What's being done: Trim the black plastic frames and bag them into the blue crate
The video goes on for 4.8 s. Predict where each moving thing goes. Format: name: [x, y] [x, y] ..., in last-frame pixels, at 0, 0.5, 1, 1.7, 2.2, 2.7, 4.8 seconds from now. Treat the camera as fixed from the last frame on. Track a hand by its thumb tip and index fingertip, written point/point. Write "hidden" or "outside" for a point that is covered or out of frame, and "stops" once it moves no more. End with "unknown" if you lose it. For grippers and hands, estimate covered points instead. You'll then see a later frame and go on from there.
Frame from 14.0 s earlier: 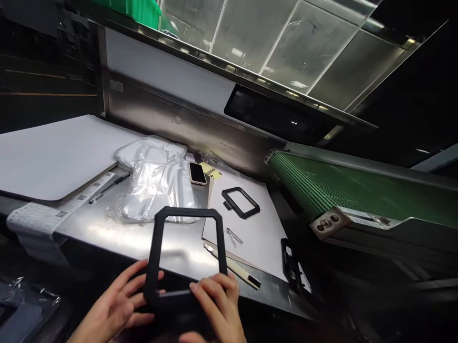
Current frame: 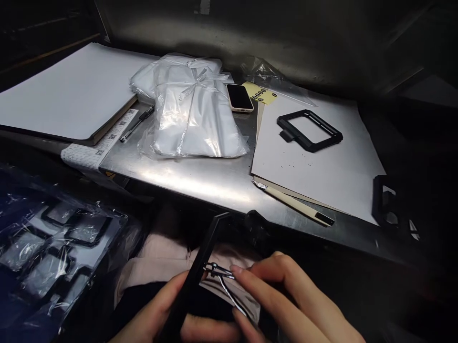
black plastic frame: hidden hidden [208, 277] [208, 269] [178, 248] [145, 239] [113, 274]
metal nail clipper: hidden hidden [248, 323] [298, 186] stops

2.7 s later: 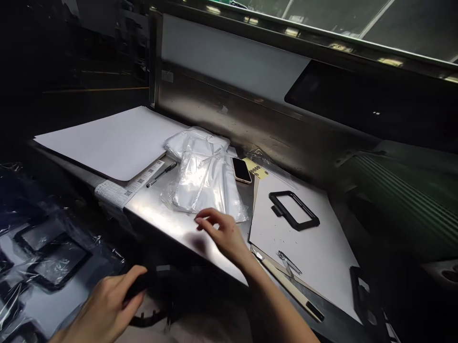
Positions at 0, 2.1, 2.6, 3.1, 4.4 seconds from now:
black plastic frame: [150, 293] [108, 332] [114, 331] [108, 340] outside
clear plastic bag: hidden [247, 330] [253, 325] hidden outside
left hand: [144, 287]/[153, 277] [178, 307]/[176, 310] [182, 313]/[180, 315] [169, 308]/[170, 301] [152, 327]/outside

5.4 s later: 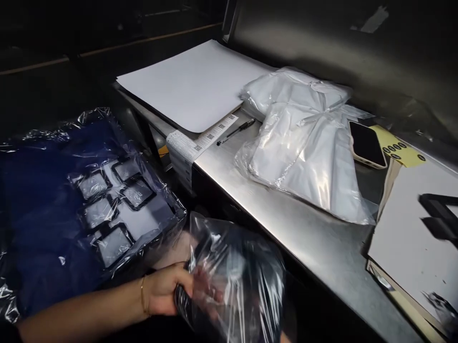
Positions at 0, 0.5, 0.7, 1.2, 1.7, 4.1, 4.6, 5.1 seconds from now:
black plastic frame: [233, 291] [151, 234] [137, 224] [153, 221] [154, 225] hidden hidden hidden
black plastic frame: [444, 217] [444, 217] [444, 217] [444, 217] [444, 217] [444, 217] [427, 213] [280, 249]
clear plastic bag: [233, 278] [152, 232] [137, 224] [153, 221] [154, 225] hidden hidden hidden
large white paper sheet: [193, 84] [193, 84] [193, 84] [193, 84] [191, 90] hidden hidden [206, 262]

